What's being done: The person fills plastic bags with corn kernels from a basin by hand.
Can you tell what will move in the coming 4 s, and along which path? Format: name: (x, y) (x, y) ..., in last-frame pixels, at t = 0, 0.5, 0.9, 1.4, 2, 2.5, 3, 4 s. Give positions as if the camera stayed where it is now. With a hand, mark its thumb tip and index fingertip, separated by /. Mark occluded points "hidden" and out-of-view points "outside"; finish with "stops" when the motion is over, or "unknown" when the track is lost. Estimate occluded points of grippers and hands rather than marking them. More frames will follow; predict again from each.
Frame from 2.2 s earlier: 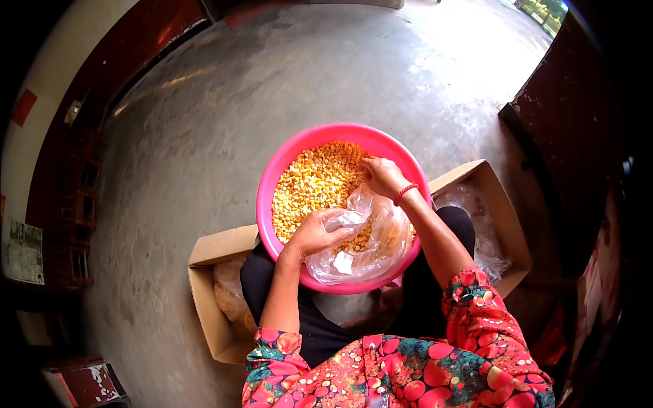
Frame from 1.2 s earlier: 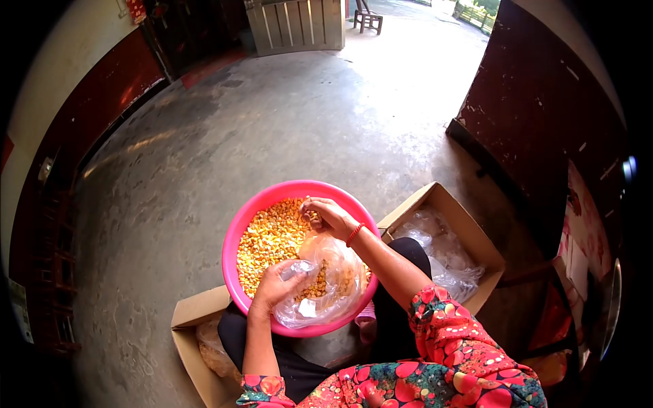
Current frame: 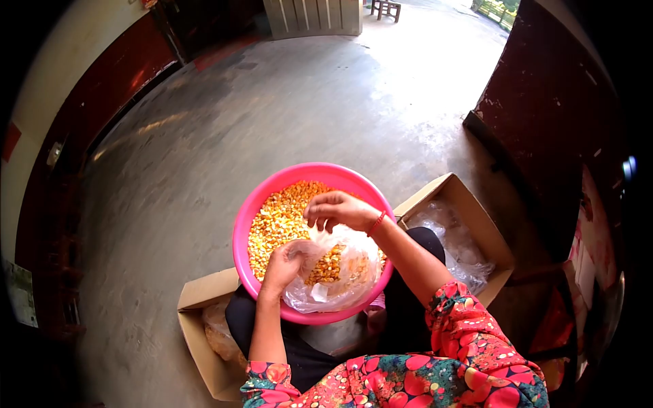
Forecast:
left hand: (308, 251)/(313, 245) (308, 255)/(310, 245) (310, 254)/(310, 245) (305, 251)/(307, 244) (301, 247)/(302, 243) (310, 252)/(310, 244) (311, 256)/(311, 247) (300, 244)/(300, 240)
right hand: (312, 210)/(307, 217) (326, 219)/(328, 213) (310, 208)/(311, 213) (321, 189)/(313, 196) (313, 272)/(309, 277) (330, 201)/(332, 203) (316, 232)/(317, 225) (306, 257)/(304, 262)

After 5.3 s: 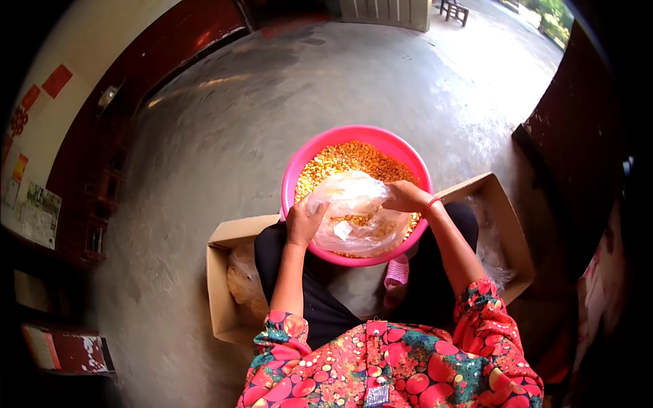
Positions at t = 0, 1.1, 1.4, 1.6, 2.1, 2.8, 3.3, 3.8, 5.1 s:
clear plastic bag with corn kernels: (355, 213) (357, 220) (358, 220) (358, 220) (359, 219) (367, 217) (368, 218) (368, 218) (356, 217)
left hand: (324, 202)/(315, 192) (334, 219)/(319, 198) (330, 213)/(322, 201) (327, 211)/(321, 202) (330, 211)/(320, 197) (331, 212)/(319, 202) (331, 215)/(321, 206) (335, 217)/(325, 207) (338, 218)/(323, 192)
right hand: (386, 204)/(380, 194) (399, 221)/(397, 206) (400, 221)/(397, 207) (400, 222)/(398, 209) (401, 221)/(399, 207) (429, 254)/(424, 247) (437, 222)/(434, 206) (388, 271)/(379, 258) (373, 197)/(367, 175)

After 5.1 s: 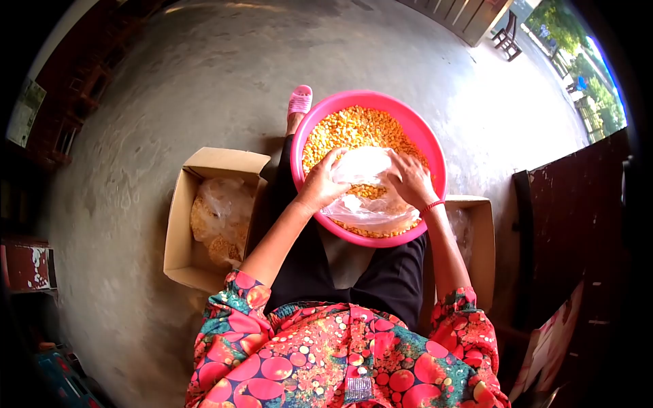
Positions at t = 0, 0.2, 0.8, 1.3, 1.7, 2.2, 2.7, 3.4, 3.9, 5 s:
clear plastic bag with corn kernels: (367, 190) (373, 190) (380, 197) (368, 196) (371, 198) (369, 199) (370, 195) (370, 201) (373, 192) (379, 184)
left hand: (349, 185)/(343, 151) (353, 186)/(367, 183) (354, 187)/(359, 169) (347, 181)/(369, 164) (357, 185)/(370, 169) (354, 181)/(360, 165) (350, 183)/(370, 169) (355, 186)/(370, 177) (354, 174)/(364, 161) (349, 171)/(358, 149)
right hand: (390, 176)/(391, 152) (397, 179)/(398, 157) (380, 213)/(377, 213) (369, 145)/(375, 137) (407, 137)/(401, 136) (378, 159)/(371, 165) (384, 160)/(379, 162) (354, 138)/(362, 131) (393, 138)/(386, 139) (403, 158)/(407, 153)

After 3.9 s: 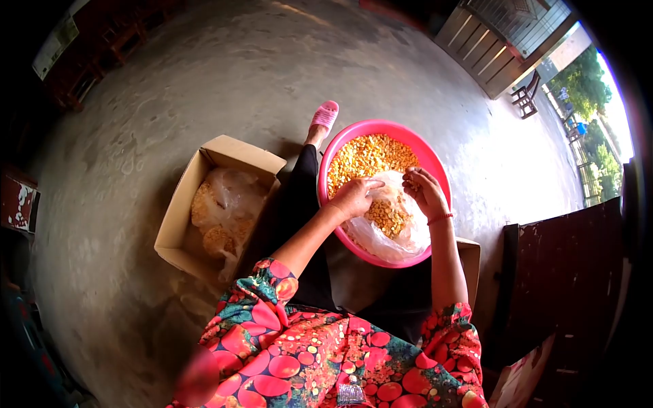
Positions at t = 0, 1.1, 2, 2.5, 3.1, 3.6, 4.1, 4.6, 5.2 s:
right hand: (415, 172)/(409, 171) (422, 191)/(427, 187) (408, 191)/(403, 192) (428, 171)/(422, 172) (409, 188)/(399, 188) (430, 182)/(422, 180) (411, 195)/(407, 189) (428, 181)/(423, 181) (431, 181)/(416, 180)

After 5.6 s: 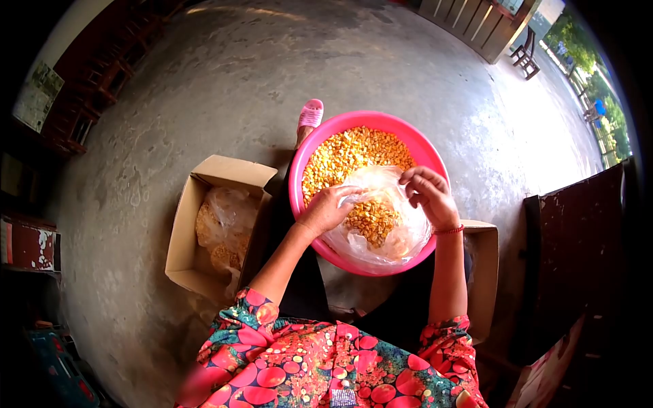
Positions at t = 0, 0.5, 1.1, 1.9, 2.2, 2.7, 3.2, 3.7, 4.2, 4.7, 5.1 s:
right hand: (416, 178)/(407, 177) (400, 187)/(395, 181) (428, 166)/(420, 166) (415, 193)/(389, 190) (427, 169)/(421, 169) (393, 184)/(386, 185) (419, 168)/(412, 170) (423, 178)/(404, 171) (427, 177)/(415, 171) (409, 188)/(408, 177) (396, 182)/(388, 184)

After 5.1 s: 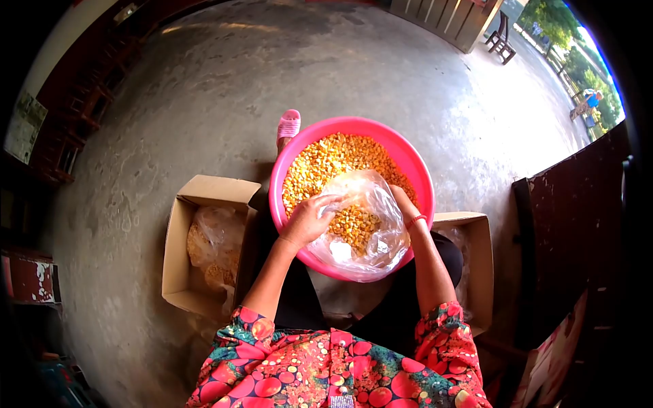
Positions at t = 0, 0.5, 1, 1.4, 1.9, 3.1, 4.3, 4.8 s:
clear plastic bag with corn kernels: (358, 223) (359, 223) (357, 224) (356, 224) (358, 223) (356, 219) (353, 219) (358, 209)
left hand: (333, 214)/(341, 199) (334, 213)/(341, 198) (334, 214)/(340, 199) (334, 213)/(340, 198) (331, 205)/(338, 195) (330, 206)/(335, 186) (329, 203)/(322, 176) (333, 204)/(327, 182)
right hand: (376, 185)/(368, 188) (411, 164)/(403, 167) (361, 204)/(355, 211) (371, 203)/(365, 192) (395, 185)/(393, 176) (383, 188)/(380, 189) (376, 184)/(374, 176) (396, 177)/(394, 165)

